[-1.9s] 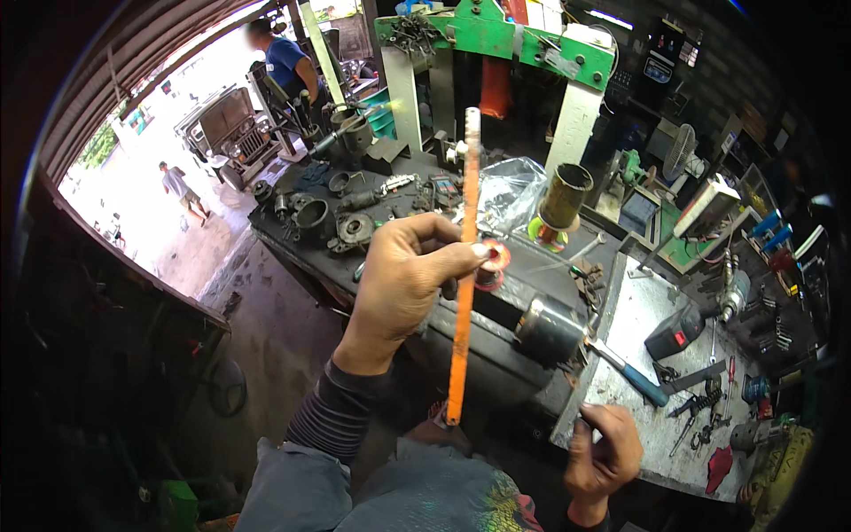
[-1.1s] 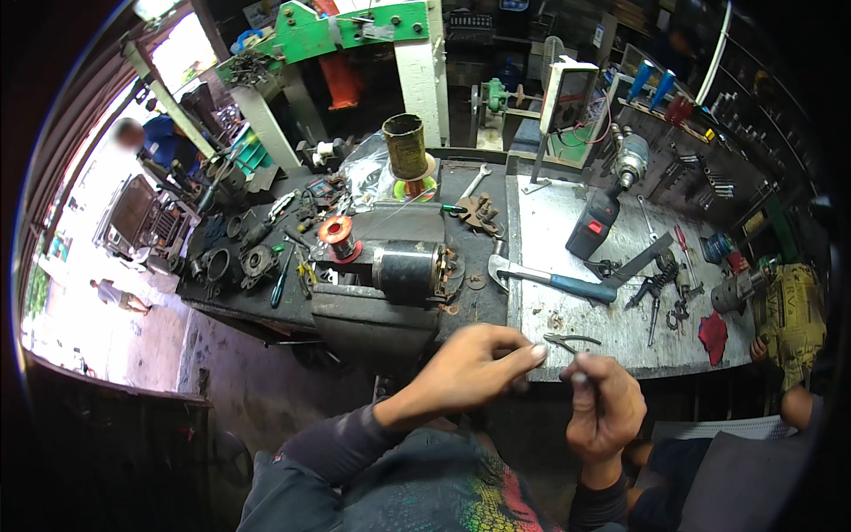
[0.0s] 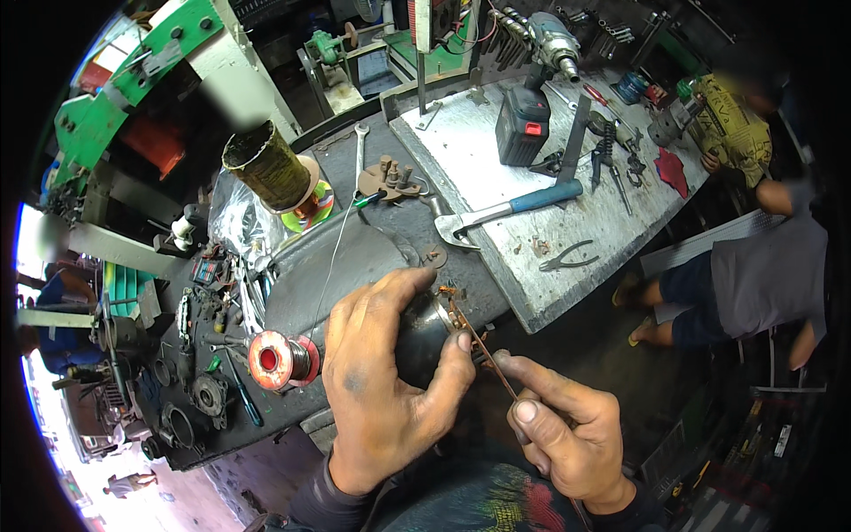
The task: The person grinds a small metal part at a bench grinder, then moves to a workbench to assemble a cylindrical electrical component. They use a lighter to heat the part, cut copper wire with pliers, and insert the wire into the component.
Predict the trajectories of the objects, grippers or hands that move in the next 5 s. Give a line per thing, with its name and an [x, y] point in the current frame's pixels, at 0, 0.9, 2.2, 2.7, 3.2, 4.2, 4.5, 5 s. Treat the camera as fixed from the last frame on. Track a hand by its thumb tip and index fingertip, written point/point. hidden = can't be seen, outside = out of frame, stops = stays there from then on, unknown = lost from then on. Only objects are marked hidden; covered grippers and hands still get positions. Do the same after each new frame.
left hand: [449, 342]/[424, 281] [448, 349]/[414, 286] [465, 347]/[432, 285] [468, 346]/[436, 289] [453, 350]/[425, 288] [454, 348]/[411, 283] [456, 348]/[419, 278] [471, 341]/[432, 279]
right hand: [518, 413]/[504, 361] [508, 417]/[499, 367] [524, 410]/[516, 364] [529, 408]/[515, 361] [521, 409]/[513, 358] [505, 417]/[489, 369] [520, 405]/[495, 364] [527, 394]/[503, 361]

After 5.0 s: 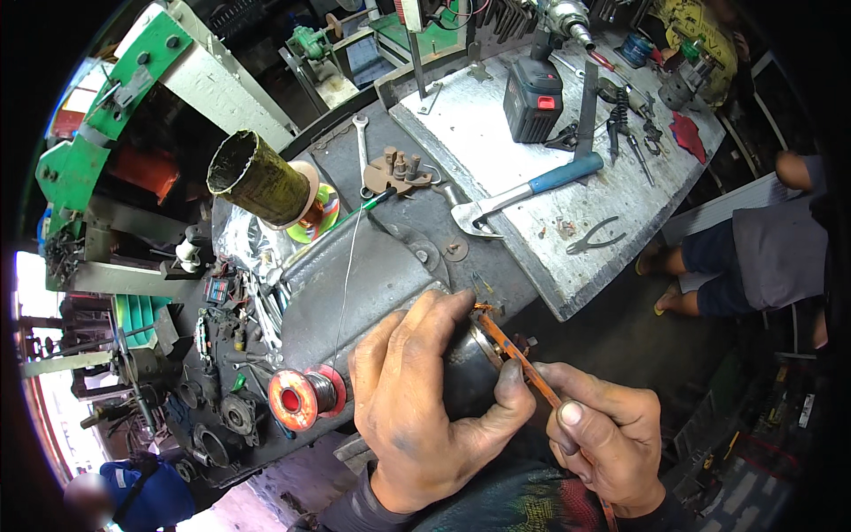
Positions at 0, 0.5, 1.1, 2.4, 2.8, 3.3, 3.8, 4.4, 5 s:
orange hacksaw blade: [560, 406] [566, 407] [572, 407] [546, 411] [545, 412] [538, 412] [545, 412] [548, 412] [551, 423]
left hand: [508, 361]/[460, 299] [513, 360]/[462, 300] [508, 361]/[461, 301] [494, 367]/[438, 295] [495, 365]/[436, 294] [488, 368]/[436, 289] [488, 370]/[440, 289] stops
right hand: [570, 411]/[542, 372] [575, 415]/[552, 367] [575, 417]/[558, 371] [553, 436]/[535, 382] [552, 438]/[539, 382] [547, 439]/[536, 383] [554, 434]/[547, 377] [551, 436]/[538, 380] [549, 430]/[537, 376]

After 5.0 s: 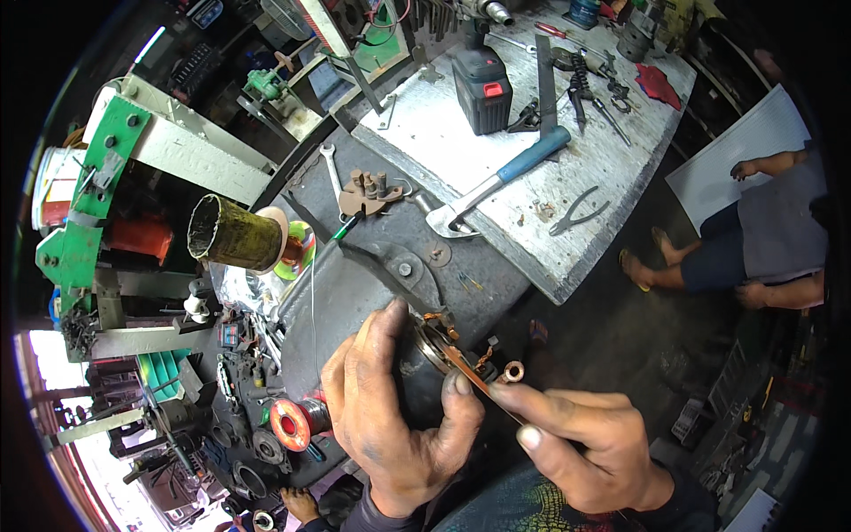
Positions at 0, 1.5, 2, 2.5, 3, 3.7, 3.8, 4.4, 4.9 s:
orange hacksaw blade: [521, 422] [498, 416] [514, 401] [508, 394] [564, 392] [451, 311] [437, 301] [368, 250] [368, 250]
left hand: [458, 375]/[392, 310] [466, 376]/[410, 308] [469, 372]/[414, 310] [471, 371]/[419, 311] [486, 359]/[427, 297] [369, 497]/[344, 492] [355, 487]/[329, 487] [339, 461]/[304, 446] [74, 254]/[79, 247]
right hand: [521, 429]/[499, 377] [528, 407]/[507, 350] [518, 405]/[495, 358] [520, 397]/[496, 356] [586, 321]/[575, 287] [410, 213]/[388, 195] [424, 212]/[406, 192] [548, 252]/[537, 232] [550, 309]/[530, 264]

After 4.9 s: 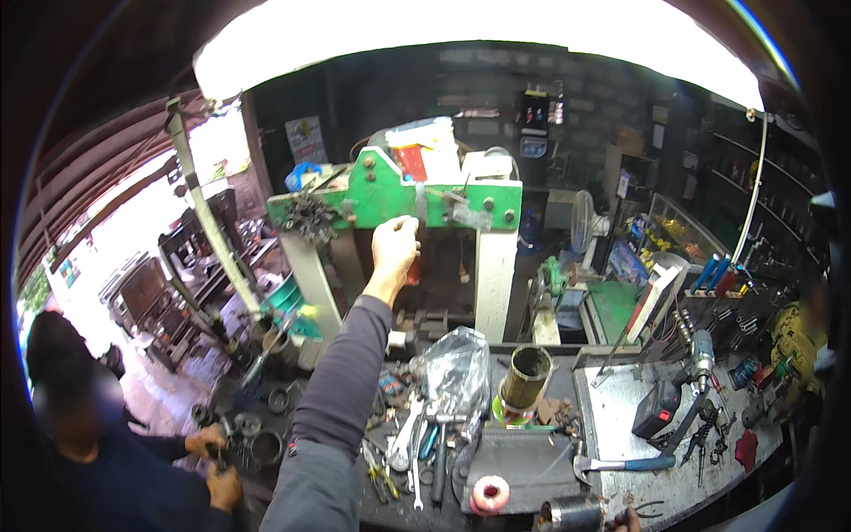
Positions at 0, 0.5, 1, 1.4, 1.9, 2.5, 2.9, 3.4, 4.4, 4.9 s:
dark metal cutting pliers: [645, 509] [645, 509] [645, 509] [645, 509] [645, 509] [645, 509] [645, 509] [637, 521] [491, 227] [483, 219]
short grey emery cloth strip: hidden [423, 212] [423, 215] [436, 163] [417, 191] [480, 270] [429, 142] [435, 171] [447, 246] [458, 245]
long grey emery cloth strip: [420, 201] [422, 189] [413, 180] [449, 169] [420, 170] [436, 208] [449, 129] [453, 149] [462, 198] [458, 189]
left hand: [413, 220]/[414, 221] [429, 189]/[417, 194] [419, 185]/[415, 190] [438, 133]/[445, 137] [420, 147]/[427, 152] [454, 215]/[469, 228] [440, 112]/[449, 125] [425, 173]/[420, 176] [457, 214]/[462, 203] [462, 192]/[466, 196]
right hand: [626, 528]/[627, 509] outside/[626, 522] [616, 531]/[625, 520] outside/[623, 521] [615, 531]/[619, 519] outside/[719, 509] [652, 527]/[660, 519] [634, 531]/[643, 510] [490, 233]/[506, 248] [478, 237]/[492, 233]

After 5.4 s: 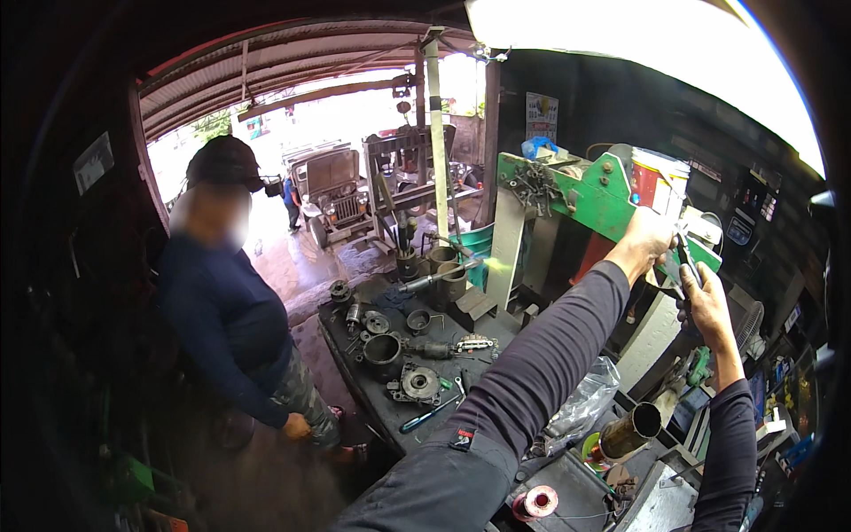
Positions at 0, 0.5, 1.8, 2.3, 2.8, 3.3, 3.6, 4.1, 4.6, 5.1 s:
dark metal cutting pliers: [687, 262] [685, 266] [677, 278] [680, 276] [701, 297] [698, 297] [719, 332] outside outside outside
short grey emery cloth strip: [661, 266] [657, 265] [632, 279] [640, 278] [659, 312] [646, 314] [666, 327] [626, 419] outside outside
long grey emery cloth strip: hidden hidden [659, 227] [668, 233] [667, 232] [663, 231] [637, 231] stops
left hand: [671, 230]/[673, 236] [673, 228]/[675, 236] [669, 249]/[667, 253] [676, 251]/[678, 255] [693, 265]/[695, 279] [688, 283]/[695, 281] [673, 307]/[672, 310] [639, 403]/[646, 388] outside outside
right hand: [682, 266]/[683, 288] [670, 283]/[674, 288] [669, 277]/[667, 300] [666, 281]/[674, 289] [699, 303]/[701, 316] [691, 303]/[691, 318] [714, 340]/[721, 349] outside outside outside

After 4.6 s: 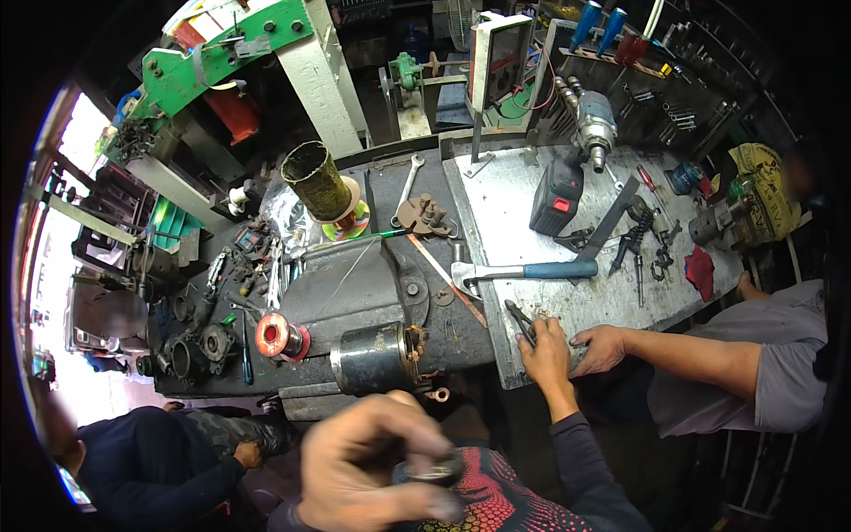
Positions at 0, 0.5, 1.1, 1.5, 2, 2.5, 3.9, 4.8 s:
short grey emery cloth strip: [432, 469] [484, 431] [481, 406] [489, 461] [476, 442] [476, 410] [455, 362] [464, 347]
left hand: [449, 507]/[416, 433] [513, 455]/[493, 409] [483, 441]/[478, 422] [468, 452]/[467, 432] [463, 445]/[462, 430] [459, 424]/[457, 400] [431, 390]/[410, 320] [440, 389]/[413, 317]
right hand: [523, 338]/[535, 330] [532, 434]/[505, 391] [493, 432]/[492, 396] [472, 456]/[481, 431] [471, 454]/[493, 424] [478, 409]/[479, 387] [430, 345]/[444, 344] [445, 345]/[451, 337]

